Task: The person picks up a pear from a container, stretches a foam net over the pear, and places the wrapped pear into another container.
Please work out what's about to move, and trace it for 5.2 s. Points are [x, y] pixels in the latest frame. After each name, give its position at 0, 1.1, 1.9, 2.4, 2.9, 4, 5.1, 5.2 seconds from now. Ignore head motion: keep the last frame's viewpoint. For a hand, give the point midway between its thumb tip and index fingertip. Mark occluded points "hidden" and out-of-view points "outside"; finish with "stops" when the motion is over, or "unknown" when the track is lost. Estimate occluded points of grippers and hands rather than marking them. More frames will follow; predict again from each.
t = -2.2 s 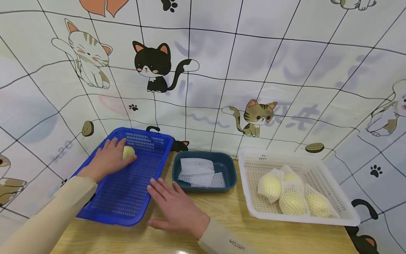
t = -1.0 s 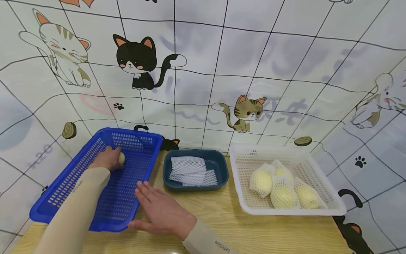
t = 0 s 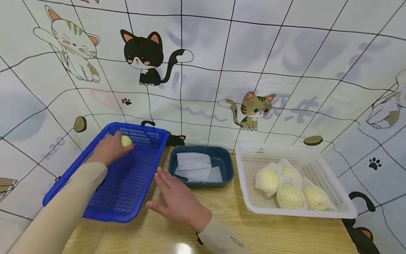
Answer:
yellow pear: [126, 143] [197, 206] [202, 228] [203, 221] [194, 223] [200, 223] stops
left hand: [130, 141] [205, 209] [209, 229] [208, 221] [197, 229] [199, 215] [178, 199] [179, 199]
right hand: [156, 188] [241, 194] [237, 202] [232, 205] [222, 209] [208, 213] [196, 165] [196, 164]

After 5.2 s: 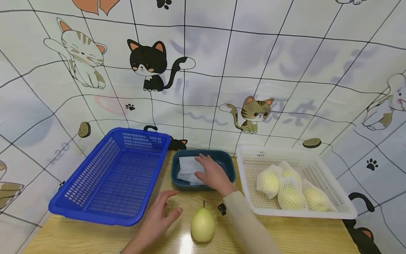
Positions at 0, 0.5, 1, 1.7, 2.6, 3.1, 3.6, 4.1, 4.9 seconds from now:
white foam net sleeve: [191, 165] [190, 165] [193, 160] [205, 155] [206, 190] [208, 192] [211, 188] [215, 199] [214, 199]
left hand: [182, 201] [182, 202] [184, 200] [188, 192] [199, 188] [201, 190] [210, 196] [208, 198] [200, 189]
right hand: [198, 167] [196, 168] [202, 162] [216, 160] [216, 194] [218, 201] [217, 195] [223, 191] [228, 192]

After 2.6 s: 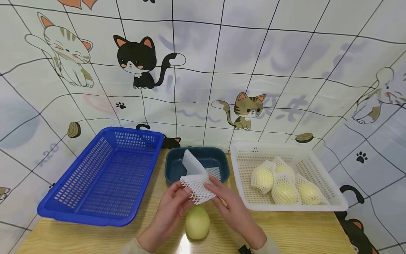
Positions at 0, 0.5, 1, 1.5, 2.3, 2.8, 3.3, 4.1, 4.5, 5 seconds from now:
white foam net sleeve: [198, 188] [200, 190] [202, 186] [207, 197] [205, 197] [203, 196] [198, 194] [198, 190] [198, 193] [199, 199]
left hand: [192, 186] [194, 188] [203, 194] [201, 196] [193, 188] [190, 197] [187, 201] [193, 197] [192, 202] [190, 211]
right hand: [210, 192] [211, 199] [210, 192] [216, 189] [221, 189] [218, 193] [213, 199] [211, 197] [212, 202] [215, 210]

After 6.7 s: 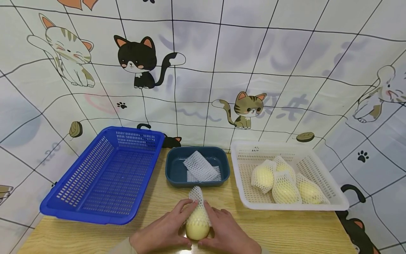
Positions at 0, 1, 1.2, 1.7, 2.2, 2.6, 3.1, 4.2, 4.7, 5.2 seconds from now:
yellow pear: [197, 224] [200, 212] [200, 212] [200, 216] [200, 221] [205, 224] [205, 221] [201, 211] stops
white foam net sleeve: [197, 209] [200, 206] [200, 206] [200, 212] [200, 218] [206, 222] [206, 221] [201, 209] stops
left hand: [199, 222] [202, 217] [201, 217] [199, 222] [193, 209] [196, 212] [201, 220] [199, 211] [200, 210] [199, 207]
right hand: [203, 221] [206, 211] [206, 212] [206, 219] [207, 227] [215, 210] [210, 215] [209, 210] stops

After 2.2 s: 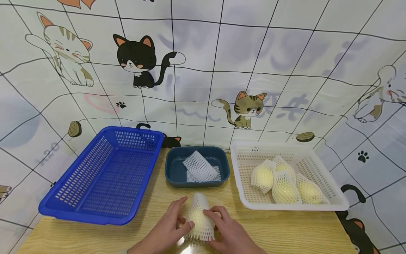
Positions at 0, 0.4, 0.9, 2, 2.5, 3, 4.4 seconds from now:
yellow pear: [200, 222] [205, 224] [205, 221] [200, 211] [201, 212] [201, 210] [230, 200]
white foam net sleeve: [200, 218] [205, 222] [205, 221] [200, 209] [201, 211] [201, 208] [230, 201]
left hand: [192, 209] [195, 212] [201, 220] [199, 211] [199, 210] [199, 207] [200, 203]
right hand: [207, 227] [215, 210] [209, 215] [209, 210] [210, 213] [210, 210] [234, 192]

